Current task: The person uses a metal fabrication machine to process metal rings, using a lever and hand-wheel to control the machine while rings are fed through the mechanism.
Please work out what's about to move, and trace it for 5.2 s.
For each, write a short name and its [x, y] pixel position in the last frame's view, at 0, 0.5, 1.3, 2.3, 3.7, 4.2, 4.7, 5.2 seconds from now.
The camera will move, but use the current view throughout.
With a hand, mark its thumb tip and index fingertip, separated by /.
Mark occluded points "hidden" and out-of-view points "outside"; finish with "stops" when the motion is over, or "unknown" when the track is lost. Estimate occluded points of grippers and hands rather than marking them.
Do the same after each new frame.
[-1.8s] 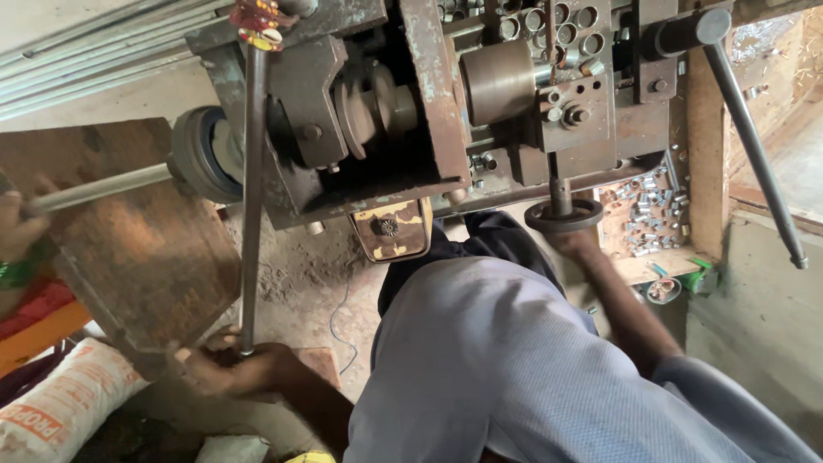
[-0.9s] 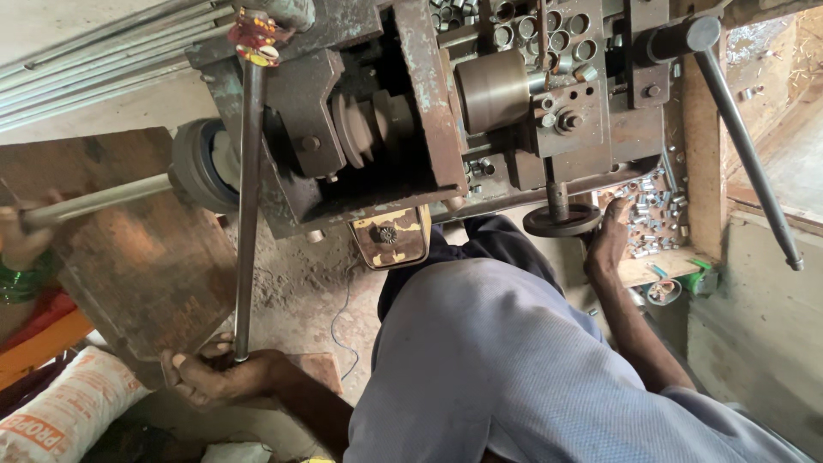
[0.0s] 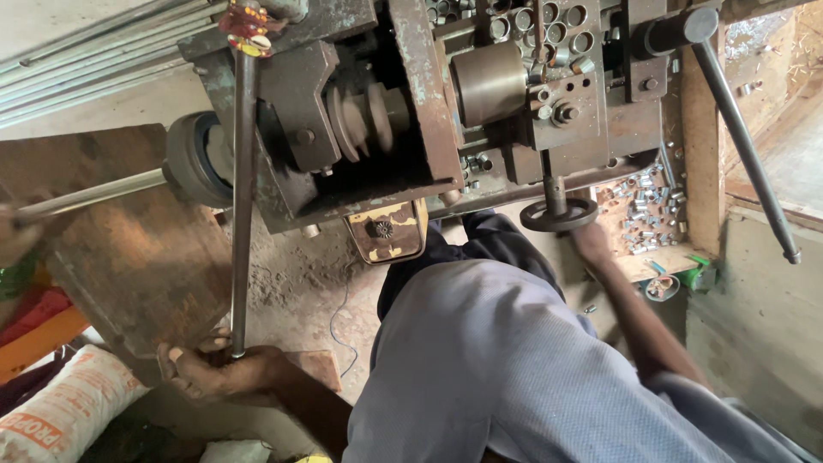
left hand: [197, 356]/[181, 345] [232, 342]/[195, 358] [193, 353]/[212, 355] [200, 355]/[177, 349] [175, 366]/[185, 336] [191, 364]/[189, 343] [190, 360]/[188, 337] [225, 340]/[191, 359]
right hand: [565, 219]/[557, 224] [548, 220]/[541, 219] [603, 209]/[571, 218] [555, 221]/[547, 223] [620, 203]/[582, 221] [621, 196]/[596, 230] [549, 219]/[545, 225] [551, 221]/[541, 211]

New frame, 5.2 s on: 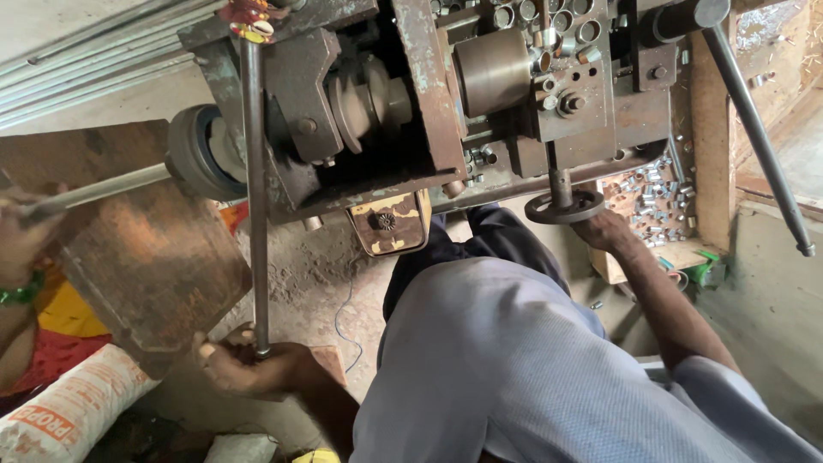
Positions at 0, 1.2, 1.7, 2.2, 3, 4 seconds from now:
left hand: [234, 331]/[201, 349] [198, 352]/[191, 329] [189, 350]/[187, 326] [207, 349]/[184, 331] [224, 331]/[188, 350] [218, 341]/[195, 338]
right hand: [563, 214]/[552, 205] [638, 190]/[611, 226] [636, 184]/[605, 214] [546, 213]/[543, 222] [545, 233]/[539, 242] [637, 185]/[612, 223]

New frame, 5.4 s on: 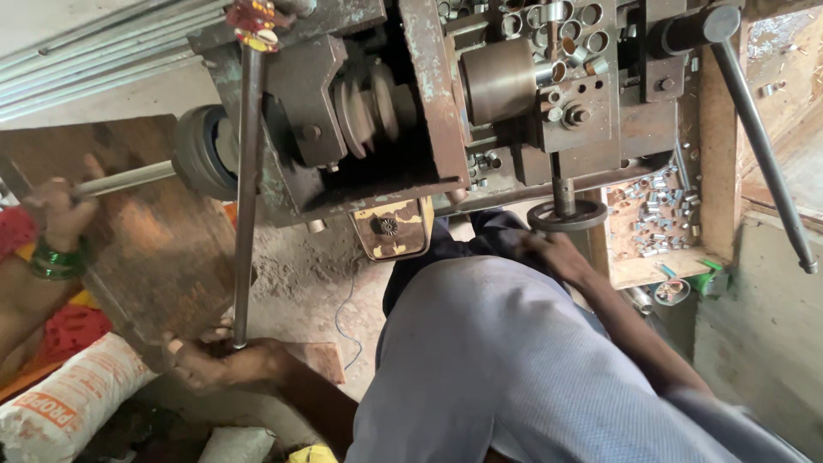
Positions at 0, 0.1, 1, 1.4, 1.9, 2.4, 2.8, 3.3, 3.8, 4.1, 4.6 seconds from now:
round metal hand-wheel: [566, 215] [566, 215] [568, 214] [565, 211] [573, 206] [569, 199] [565, 203] [568, 198] [566, 198] [571, 207] [566, 213]
left hand: [194, 329]/[194, 335] [201, 336]/[184, 334] [185, 354]/[214, 335] [213, 330]/[172, 352] [174, 339]/[170, 327] [165, 346]/[175, 333] [164, 344]/[167, 326] [160, 343]/[170, 325] [162, 345]/[168, 326] [171, 332]/[179, 314] [218, 351]/[193, 356]
right hand: [543, 240]/[536, 240] [569, 236]/[559, 236] [633, 194]/[608, 230] [592, 208]/[576, 224] [570, 231]/[562, 237] [528, 218]/[525, 208] [543, 214]/[537, 209] [634, 179]/[608, 174] [619, 179]/[593, 180] [534, 208]/[537, 203] [549, 225]/[541, 216]

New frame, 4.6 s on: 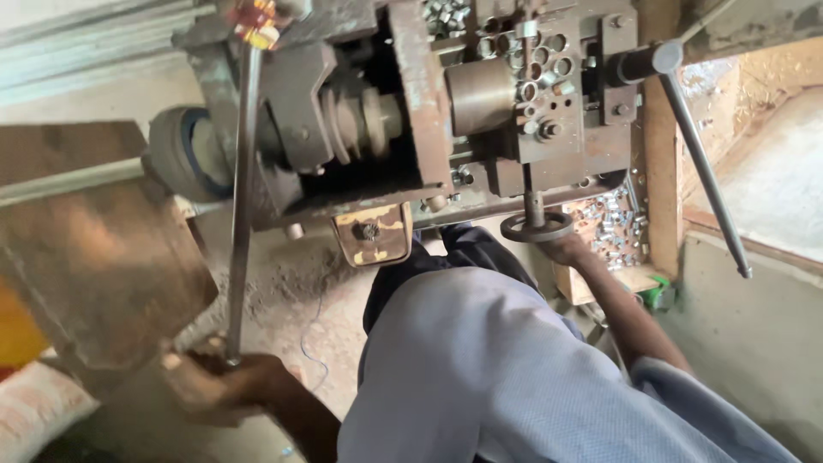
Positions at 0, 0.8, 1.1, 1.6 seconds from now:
long steel lever with red and yellow wrap: [242, 195] [253, 196] [256, 197] [264, 211]
left hand: [200, 351]/[171, 357] [208, 353]/[228, 337] [220, 351]/[229, 337] [233, 357]/[242, 344]
right hand: [522, 237]/[515, 230] [503, 228]/[508, 227] [502, 230]/[499, 225] [499, 238]/[491, 227]

